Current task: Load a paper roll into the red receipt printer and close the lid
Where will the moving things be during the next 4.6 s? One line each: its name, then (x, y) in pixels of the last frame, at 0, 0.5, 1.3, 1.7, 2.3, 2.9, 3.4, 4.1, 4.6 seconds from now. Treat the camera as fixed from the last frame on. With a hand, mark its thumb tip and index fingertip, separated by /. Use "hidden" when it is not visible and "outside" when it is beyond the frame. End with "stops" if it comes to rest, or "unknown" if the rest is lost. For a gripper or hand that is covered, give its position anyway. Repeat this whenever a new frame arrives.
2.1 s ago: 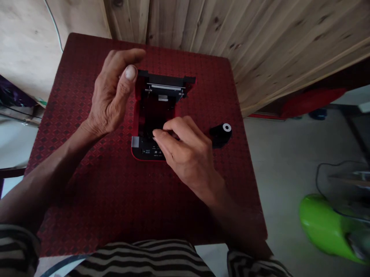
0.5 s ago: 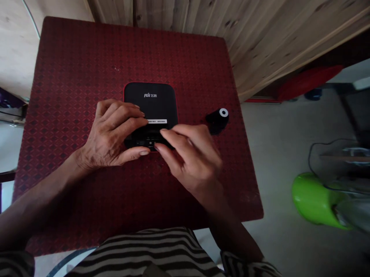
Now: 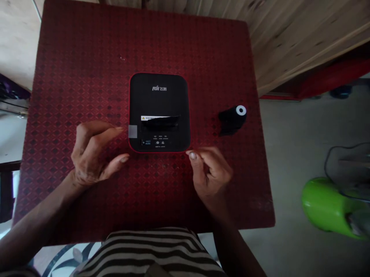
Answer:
black paper roll with white end: hidden hidden (154, 114) (154, 114) (152, 109) (151, 103) (241, 76) (205, 102) (205, 102)
left hand: (129, 154)/(126, 129) (138, 154)/(137, 137) (145, 151)/(137, 136) (137, 157)/(120, 115) (147, 162)/(127, 100) stops
right hand: (193, 153)/(187, 158) (180, 156)/(179, 165) (197, 140)/(195, 139) (167, 108)/(157, 106) (153, 107)/(149, 108) (156, 106)/(148, 101) (229, 90)/(229, 74) (249, 96)/(251, 73) (226, 113)/(233, 106)

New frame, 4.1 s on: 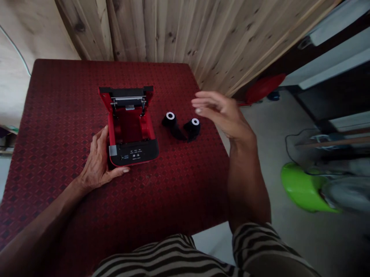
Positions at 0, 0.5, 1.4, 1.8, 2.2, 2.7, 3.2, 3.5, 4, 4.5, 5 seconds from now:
black and red printer lid: (127, 98) (127, 98) (127, 98) (127, 98) (127, 98) (127, 98) (132, 106) (133, 119) (132, 122) (131, 123) (128, 99)
black paper roll with white end: (194, 126) (194, 127) (129, 133) (130, 132) (130, 130) (127, 134) hidden hidden hidden hidden hidden
left hand: (129, 172)/(110, 127) (129, 173)/(110, 127) (131, 174)/(109, 128) (131, 174)/(110, 128) (131, 174)/(110, 128) (87, 161)/(79, 103) (119, 116)/(125, 92) (123, 143)/(135, 130) (126, 155)/(137, 139) (131, 166)/(132, 139) (127, 168)/(120, 149)
right hand: (193, 114)/(191, 100) (187, 127)/(191, 121) (134, 132)/(126, 131) (132, 130)/(126, 130) (133, 132)/(127, 130) (131, 133)/(130, 139) (137, 148)/(131, 149) (138, 152)/(130, 152) (137, 151)/(130, 151) (160, 154)/(155, 150) (159, 158)/(163, 170)

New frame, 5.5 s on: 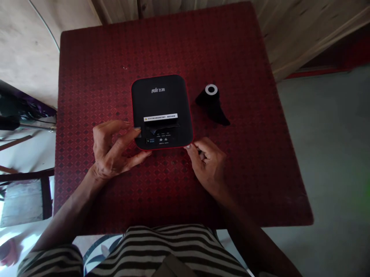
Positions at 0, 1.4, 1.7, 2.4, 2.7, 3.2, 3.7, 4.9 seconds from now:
black paper roll with white end: (209, 95) (209, 95) (209, 95) (209, 95) (209, 95) (209, 95) (209, 95) (243, 86)
black paper roll with white end: hidden (156, 115) (153, 111) (152, 102) (151, 98) (283, 69) (249, 101) (244, 105)
left hand: (148, 150)/(143, 131) (117, 129)/(124, 112) (119, 131)/(128, 114) (125, 133)/(131, 117) (125, 133)/(132, 116) (125, 132)/(131, 116) (125, 131)/(131, 114) (128, 134)/(134, 118)
right hand: (189, 144)/(191, 157) (162, 103)/(156, 107) (156, 105)/(152, 108) unknown

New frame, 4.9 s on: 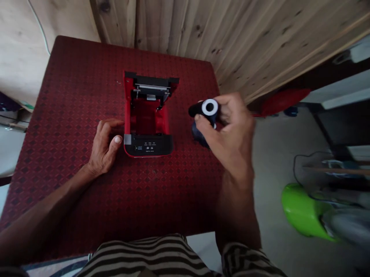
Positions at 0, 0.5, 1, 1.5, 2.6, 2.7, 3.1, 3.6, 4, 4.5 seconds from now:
black and red printer lid: (151, 86) (151, 86) (151, 86) (151, 86) (153, 107) (150, 110) (150, 111) (150, 109) (149, 112) (149, 114)
black paper roll with white end: (208, 115) (148, 122) (144, 122) (142, 122) hidden hidden hidden hidden hidden hidden
left hand: (119, 138)/(124, 125) (118, 139)/(125, 126) (119, 139)/(126, 126) (119, 137)/(125, 125) (131, 120)/(143, 116) (134, 133)/(144, 124) (134, 140)/(143, 128) (132, 136)/(145, 121) (137, 156)/(142, 129) (142, 165)/(143, 127)
right hand: (193, 117)/(198, 106) (148, 124)/(145, 121) unknown

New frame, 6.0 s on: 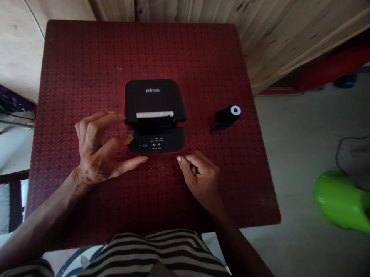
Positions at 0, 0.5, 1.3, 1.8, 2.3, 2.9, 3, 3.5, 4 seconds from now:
black and red printer lid: (154, 99) (152, 66) stops
black paper roll with white end: hidden (152, 118) (147, 115) (148, 109) (172, 104) (198, 113) (201, 111) stops
left hand: (142, 156)/(132, 140) (144, 157)/(133, 135) (115, 144)/(123, 127) (120, 145)/(127, 128) (120, 145)/(126, 128) (119, 142)/(124, 124) stops
right hand: (180, 157)/(183, 170) (190, 140)/(186, 141) (151, 112)/(147, 116) (153, 111)/(143, 104) (167, 118)/(166, 97) (199, 118)/(192, 110) (199, 118)/(193, 109) (275, 116)/(282, 104) (221, 115)/(226, 115)

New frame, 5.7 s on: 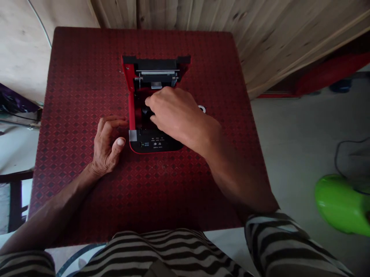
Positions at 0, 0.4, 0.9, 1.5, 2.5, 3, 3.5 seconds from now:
black and red printer lid: (157, 70) (157, 70) (159, 94) (155, 104) stops
left hand: (122, 140)/(128, 125) (101, 84)/(111, 64) (134, 99)/(152, 100) (148, 149)/(153, 129) (135, 158)/(132, 134) (141, 156)/(137, 139) (146, 160)/(139, 135)
right hand: (155, 108)/(149, 111) (156, 115)/(151, 126) (162, 135)/(153, 135) (161, 136)/(153, 137) (187, 157)/(189, 172) (182, 159)/(183, 173) (188, 151)/(187, 159)

